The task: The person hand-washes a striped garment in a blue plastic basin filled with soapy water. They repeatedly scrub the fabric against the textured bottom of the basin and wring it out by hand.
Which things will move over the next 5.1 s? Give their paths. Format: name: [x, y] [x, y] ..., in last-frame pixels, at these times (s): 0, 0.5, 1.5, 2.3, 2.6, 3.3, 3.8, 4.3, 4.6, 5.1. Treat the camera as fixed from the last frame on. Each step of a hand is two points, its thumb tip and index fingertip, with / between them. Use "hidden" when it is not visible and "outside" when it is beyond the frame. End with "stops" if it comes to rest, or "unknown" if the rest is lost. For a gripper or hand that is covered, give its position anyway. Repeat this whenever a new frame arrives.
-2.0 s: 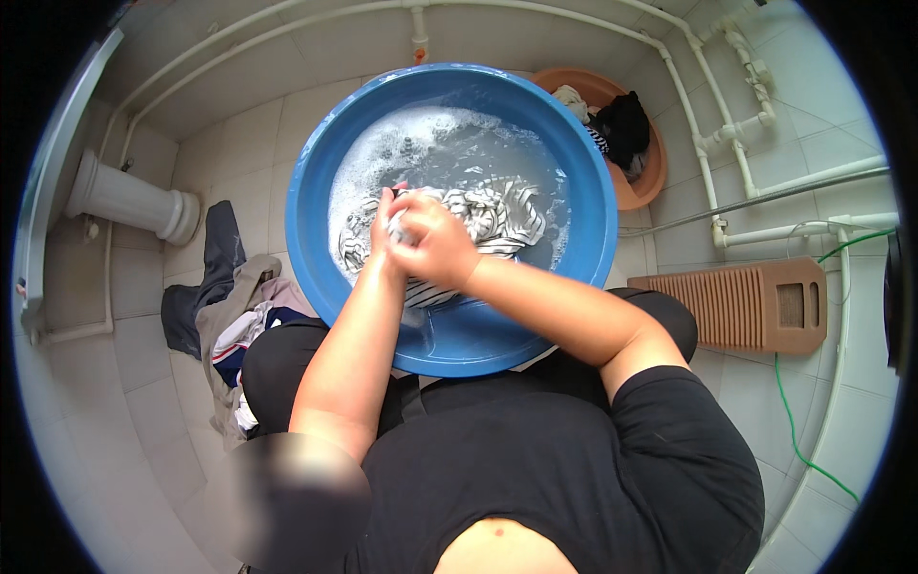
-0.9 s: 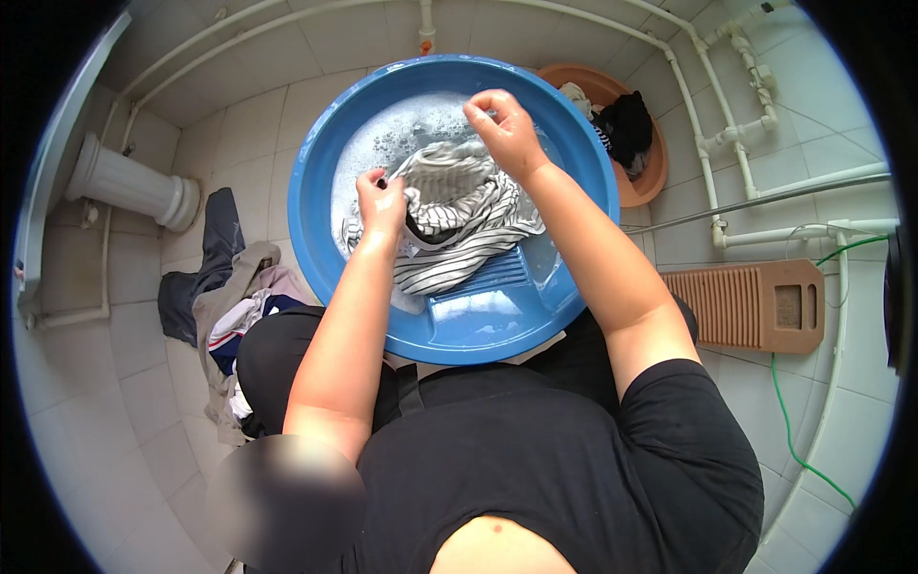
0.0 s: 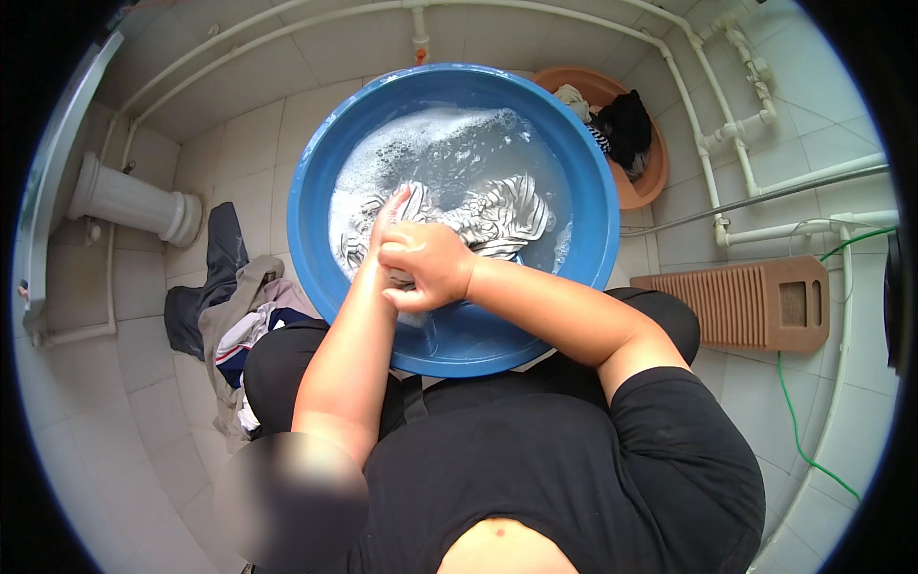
black-and-white striped garment: [466, 222] [459, 235] [461, 220] [441, 223] [443, 232] [449, 224] [415, 224] [434, 233] [446, 225] [425, 220]
left hand: [398, 185]/[426, 203] [406, 195]/[431, 193] [399, 183]/[421, 188] [350, 166]/[345, 161] [420, 205]/[420, 171] [367, 175]/[391, 168] [392, 181]/[412, 198] [409, 184]/[436, 179] [406, 189]/[416, 188] [390, 186]/[423, 192]
right hand: [394, 290]/[392, 266] [410, 215]/[419, 214] [391, 278]/[395, 266] [465, 157]/[475, 148] [455, 215]/[466, 205] [483, 195]/[500, 185] [389, 265]/[383, 233] [434, 182]/[448, 168] [481, 201]/[502, 174] [380, 284]/[378, 253]

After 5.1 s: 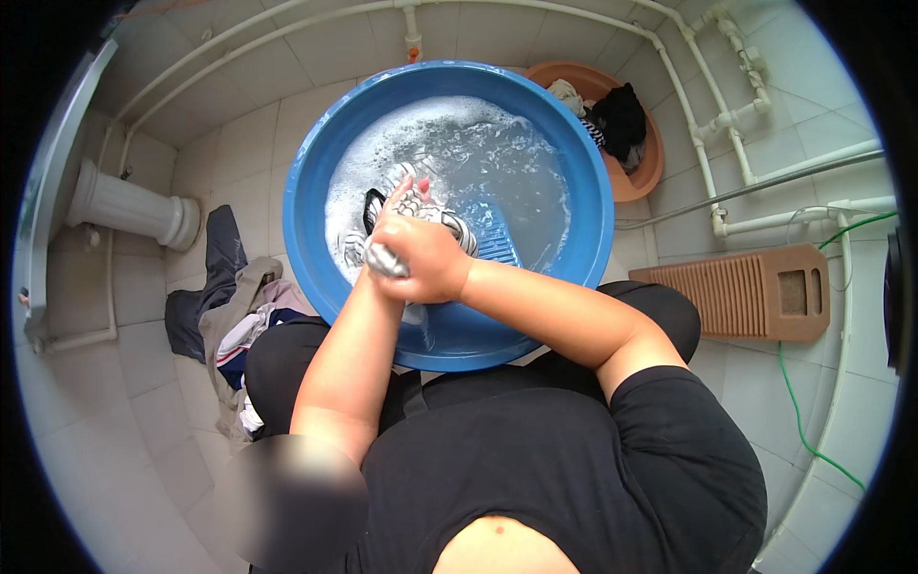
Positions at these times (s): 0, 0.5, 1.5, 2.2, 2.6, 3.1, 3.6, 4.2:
black-and-white striped garment: [422, 215] [425, 212] [428, 215] [452, 224] [462, 225] [432, 214] [437, 216] [452, 209]
left hand: [387, 183]/[420, 188] [403, 184]/[422, 199] [391, 186]/[428, 188] [425, 175]/[435, 171] [461, 201]/[455, 200] [410, 176]/[435, 190] [412, 184]/[423, 196] [482, 267]/[466, 223]
right hand: [378, 280]/[376, 249] [404, 246]/[412, 237] [377, 269]/[383, 248] [471, 162]/[485, 163] [505, 192]/[522, 184] [392, 266]/[398, 247] [418, 226]/[430, 221] [518, 210]/[513, 200]

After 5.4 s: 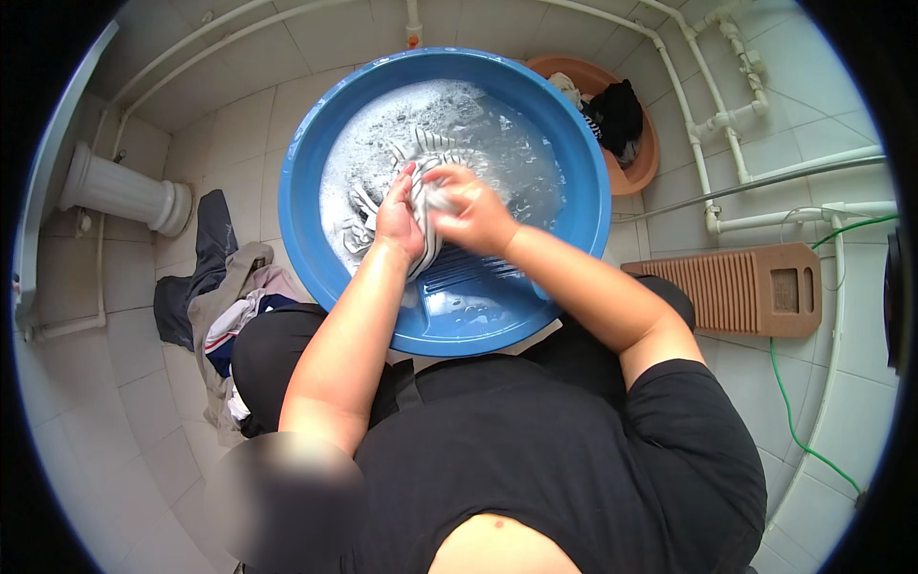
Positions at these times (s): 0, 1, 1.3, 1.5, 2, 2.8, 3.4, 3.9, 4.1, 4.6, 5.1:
black-and-white striped garment: [420, 212] [442, 196] [437, 191] [419, 197] [423, 186] [426, 199] [442, 182] [458, 204] [443, 209] [443, 220] [476, 169]
left hand: [407, 178]/[417, 162] [423, 176]/[424, 172] [408, 177]/[408, 167] [407, 173]/[413, 167] [405, 185]/[426, 193] [421, 179]/[436, 174] [411, 185]/[429, 193] [451, 207]/[451, 193] [411, 228]/[411, 216] [414, 242]/[391, 226] [403, 199]/[404, 183]
right hand: [435, 220]/[435, 205] [499, 155]/[522, 146] [483, 179]/[504, 167] [423, 228]/[419, 199] [401, 221]/[416, 217] [432, 194]/[437, 186] [404, 220]/[424, 226] [519, 160]/[533, 153] [497, 175]/[498, 155] [502, 244]/[494, 228] [548, 108]/[532, 108]

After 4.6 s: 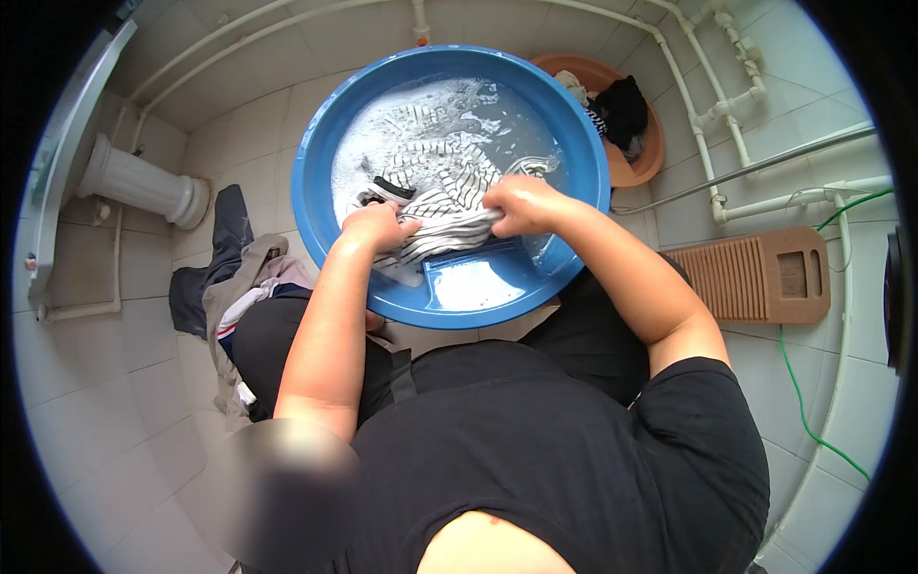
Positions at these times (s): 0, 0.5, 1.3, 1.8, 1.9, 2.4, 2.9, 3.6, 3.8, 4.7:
black-and-white striped garment: [445, 204] [473, 154] [463, 171] [446, 187] [442, 190] [465, 175] [450, 177] [464, 172] [462, 179] [473, 169]
left hand: [417, 226]/[396, 212] [405, 181]/[407, 169] [431, 157]/[442, 155] [432, 165]/[461, 162] [431, 170]/[456, 169] [418, 164]/[427, 157] [402, 156]/[430, 156] [417, 168]/[447, 174] [429, 167]/[439, 164] [426, 166]/[454, 168]
right hand: [500, 224]/[493, 210] [540, 96]/[525, 96] [482, 151]/[473, 143] [438, 180]/[447, 176] [436, 174]/[447, 176] [501, 142]/[517, 127] [431, 197]/[436, 182] [428, 189]/[432, 186] [490, 124]/[499, 137] [431, 196]/[440, 191]

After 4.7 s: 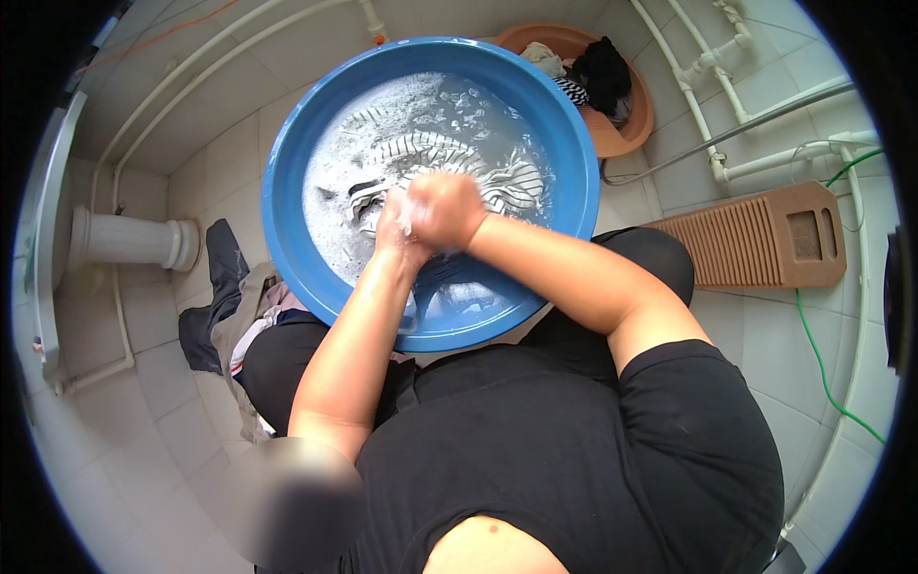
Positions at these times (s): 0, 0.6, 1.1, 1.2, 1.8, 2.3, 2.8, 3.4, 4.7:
black-and-white striped garment: [448, 172] [442, 178] [428, 190] [440, 178] [436, 185] [436, 176] [434, 188] [438, 182] [433, 206]
left hand: [397, 176]/[428, 173] [403, 181]/[399, 164] [383, 174]/[397, 158] [381, 176]/[402, 163] [387, 190]/[419, 186] [388, 187]/[376, 179] [376, 175]/[409, 168] [424, 184]/[411, 161] [370, 198]/[404, 192]
right hand: [406, 212]/[416, 202] [465, 127]/[485, 128] [410, 181]/[415, 162] [380, 242]/[385, 218] [388, 240]/[399, 234] [484, 155]/[497, 147] [375, 244]/[379, 234] [468, 132]/[485, 122] [477, 139]/[487, 140]

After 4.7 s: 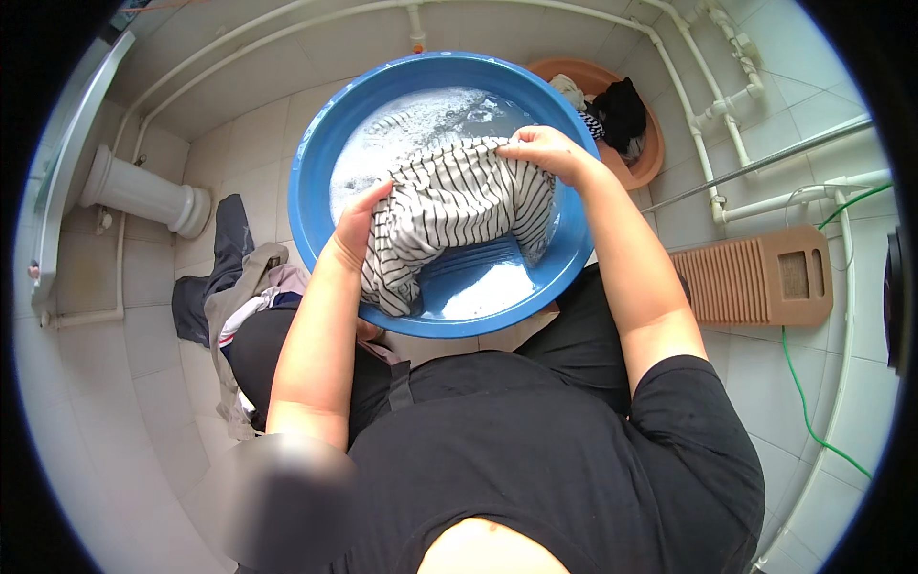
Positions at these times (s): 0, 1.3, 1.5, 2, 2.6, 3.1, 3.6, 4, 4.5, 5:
left hand: [397, 185]/[428, 186] [408, 175]/[433, 171] [407, 173]/[437, 168] [429, 183]/[426, 175] [422, 171]/[437, 173] [414, 168]/[443, 172] [420, 171]/[438, 170] [421, 171]/[437, 175] [421, 149]/[438, 147] [418, 217]/[409, 217]
right hand: [502, 150]/[510, 154] [409, 182]/[426, 191] [406, 184]/[425, 187] [491, 168]/[509, 168] [420, 175]/[438, 185] [479, 124]/[489, 144] [474, 164]/[478, 156] [420, 202]/[437, 202] [474, 163]/[493, 166] [499, 199]/[491, 170]

